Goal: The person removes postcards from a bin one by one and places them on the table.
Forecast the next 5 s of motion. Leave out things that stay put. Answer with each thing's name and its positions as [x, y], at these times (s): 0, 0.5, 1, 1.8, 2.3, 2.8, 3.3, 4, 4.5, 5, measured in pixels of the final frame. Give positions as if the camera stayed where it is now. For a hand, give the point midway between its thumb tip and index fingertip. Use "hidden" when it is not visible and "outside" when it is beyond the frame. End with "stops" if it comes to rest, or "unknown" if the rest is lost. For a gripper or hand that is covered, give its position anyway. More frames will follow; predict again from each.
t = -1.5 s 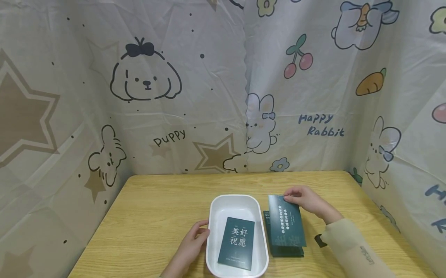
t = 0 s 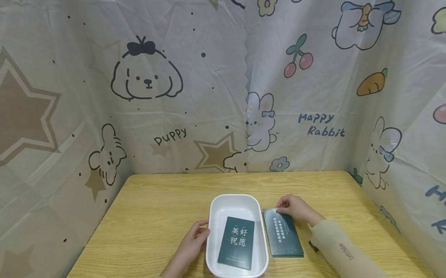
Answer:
right hand: [270, 206] [270, 208] [270, 208] [270, 208] [270, 208] [267, 204] [249, 200] [236, 219] [232, 222] [233, 223]

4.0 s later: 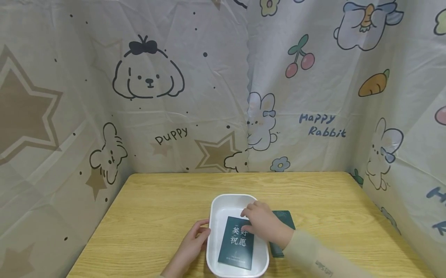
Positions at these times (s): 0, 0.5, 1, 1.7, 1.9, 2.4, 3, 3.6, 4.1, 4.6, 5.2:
green postcard with four large characters 美好祝愿: [237, 242] [237, 242] [237, 242] [237, 241] [237, 241] [237, 240] [238, 243] [242, 224] [268, 217] [284, 222] [284, 229]
right hand: [236, 219] [233, 222] [234, 223] [234, 223] [235, 222] [235, 221] [233, 215] [243, 198] [260, 190] [272, 196] [271, 203]

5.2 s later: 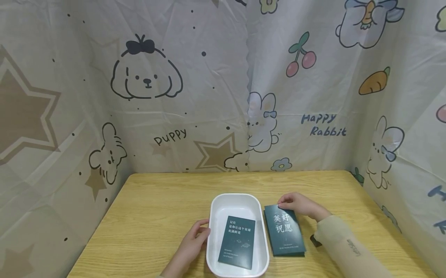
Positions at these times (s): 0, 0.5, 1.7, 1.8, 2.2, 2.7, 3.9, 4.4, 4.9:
right hand: [271, 203] [270, 204] [269, 207] [269, 208] [269, 208] [269, 208] [269, 207] [255, 199] [239, 214]

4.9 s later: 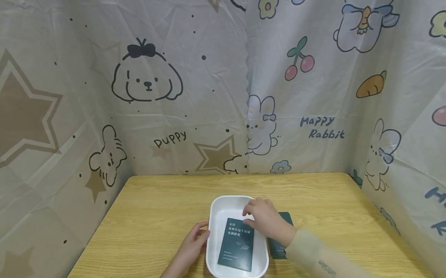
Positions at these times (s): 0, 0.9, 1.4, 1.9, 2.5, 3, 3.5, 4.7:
green postcard with three text lines and small drawing: [236, 244] [236, 244] [237, 244] [237, 243] [237, 242] [239, 243] [239, 242] [279, 218]
right hand: [238, 216] [234, 226] [236, 228] [237, 227] [235, 224] [236, 216] [236, 213] [270, 192]

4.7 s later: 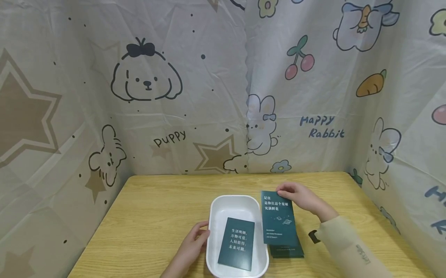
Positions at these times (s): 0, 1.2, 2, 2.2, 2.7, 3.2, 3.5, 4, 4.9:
green postcard with three text lines and small drawing: [279, 218] [283, 233] stops
right hand: [270, 191] [271, 207] [271, 208] [271, 208] [272, 209] [272, 209] [272, 209] [270, 206] [238, 215]

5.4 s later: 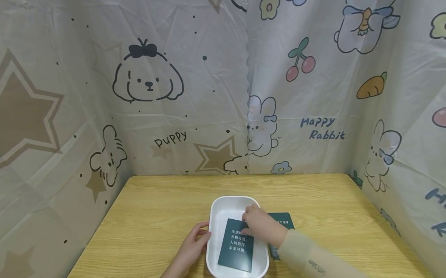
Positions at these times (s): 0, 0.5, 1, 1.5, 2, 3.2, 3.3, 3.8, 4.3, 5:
green postcard with four lines of white text: [237, 245] [237, 245] [237, 245] [237, 244] [237, 243] [239, 233] [243, 230] [267, 220] [280, 221] [283, 229]
right hand: [236, 225] [237, 226] [237, 226] [237, 225] [235, 223] [241, 206] [244, 203] [261, 193] [272, 195] [273, 203]

